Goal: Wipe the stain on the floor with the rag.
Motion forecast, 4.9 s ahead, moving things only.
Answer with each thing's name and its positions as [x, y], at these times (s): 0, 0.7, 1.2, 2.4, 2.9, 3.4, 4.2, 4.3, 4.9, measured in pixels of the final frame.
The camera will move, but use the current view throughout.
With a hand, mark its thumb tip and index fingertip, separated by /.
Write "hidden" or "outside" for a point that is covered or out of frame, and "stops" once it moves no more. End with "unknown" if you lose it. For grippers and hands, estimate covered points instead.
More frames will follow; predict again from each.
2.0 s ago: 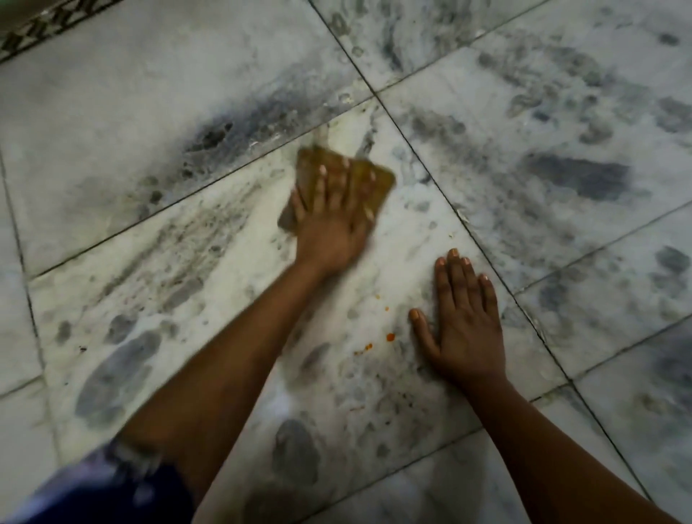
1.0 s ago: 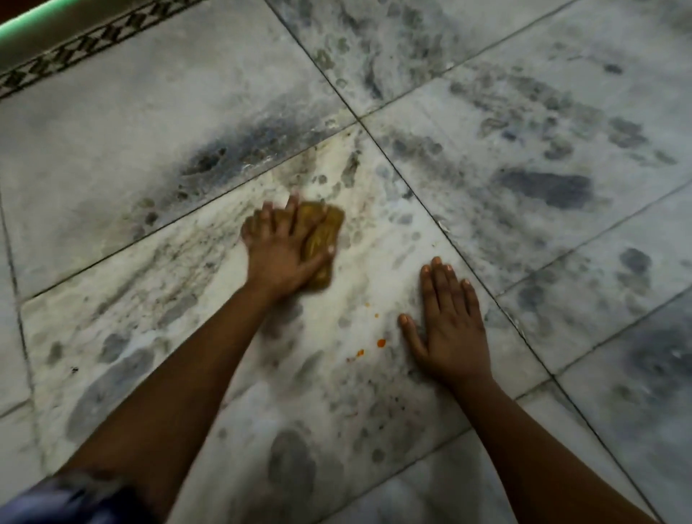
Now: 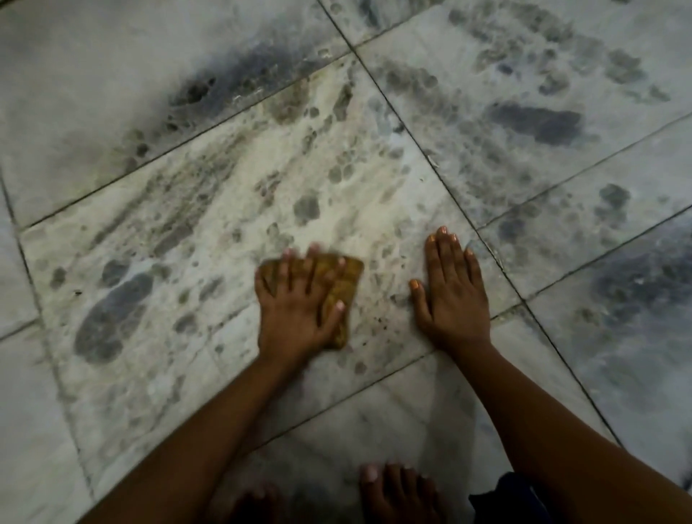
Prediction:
mustard yellow patterned rag: [319, 294] [247, 256] [365, 321] [320, 278] [204, 240] [120, 239] [229, 353] [174, 349] [228, 400]
left hand: [340, 303]/[336, 258] [272, 257]/[252, 225] [383, 344]/[396, 301] [338, 317]/[357, 279] [238, 244]/[216, 211] [144, 230]/[113, 207] [254, 364]/[245, 320] [196, 357]/[182, 316] [265, 425]/[259, 374]
right hand: [414, 277]/[433, 235] [415, 277]/[432, 234] [446, 280]/[464, 243] [400, 246]/[411, 206] [349, 277]/[362, 233] [329, 289]/[330, 246] [324, 292]/[330, 246] stops

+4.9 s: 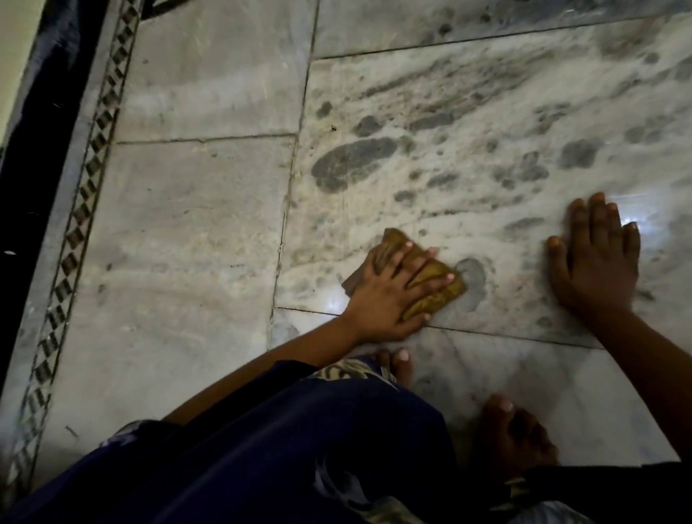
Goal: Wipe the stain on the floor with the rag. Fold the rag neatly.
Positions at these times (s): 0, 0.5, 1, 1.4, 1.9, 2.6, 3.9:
mustard yellow patterned rag: [409, 276] [355, 225] [460, 221] [465, 120] outside hidden hidden
left hand: [429, 312]/[445, 272] [376, 243]/[374, 209] [459, 199]/[468, 167] [460, 85]/[471, 46] outside unknown
right hand: [555, 237]/[582, 200] [563, 237]/[587, 202] [575, 201]/[592, 169] [631, 93]/[668, 50] outside unknown

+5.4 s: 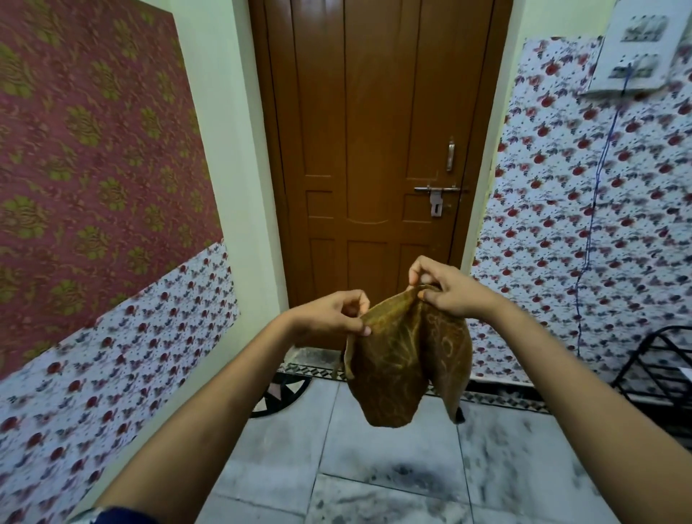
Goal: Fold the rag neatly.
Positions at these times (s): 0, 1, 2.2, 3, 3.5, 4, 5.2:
mustard yellow patterned rag: [407, 354] [349, 353] [359, 365] [333, 325] [325, 327] [320, 356] [318, 397]
left hand: [372, 331]/[368, 319] [306, 277]/[306, 279] [333, 303]/[350, 294] [349, 261]/[348, 266] [277, 284]/[283, 284] [316, 329]/[325, 327] [298, 371]/[304, 380]
right hand: [419, 293]/[409, 286] [421, 346]/[431, 349] [374, 314]/[370, 313] [344, 344]/[344, 336] [378, 317]/[362, 326] [341, 310]/[329, 324] [331, 375]/[343, 367]

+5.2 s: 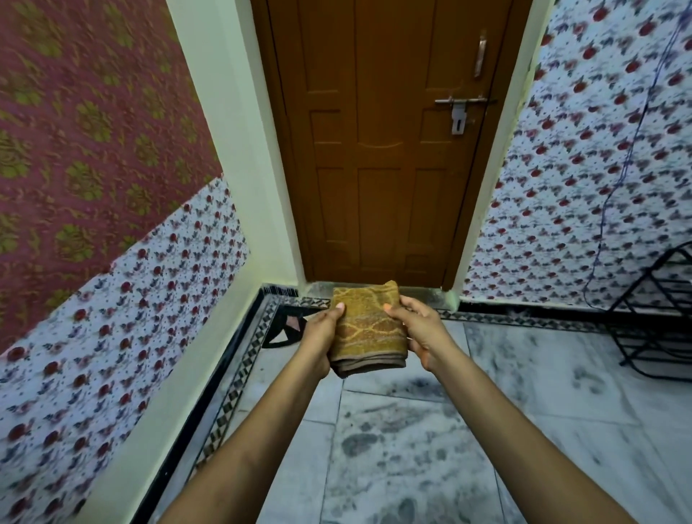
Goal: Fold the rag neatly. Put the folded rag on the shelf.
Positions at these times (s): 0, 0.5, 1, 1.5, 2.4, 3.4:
mustard yellow patterned rag: [368, 328] [431, 321] [658, 339] outside outside outside
left hand: [345, 304]/[349, 313] [402, 295]/[407, 295] [644, 323]/[629, 310] outside outside outside
right hand: [382, 307]/[389, 298] [454, 305]/[443, 309] [677, 332]/[666, 320] outside outside outside

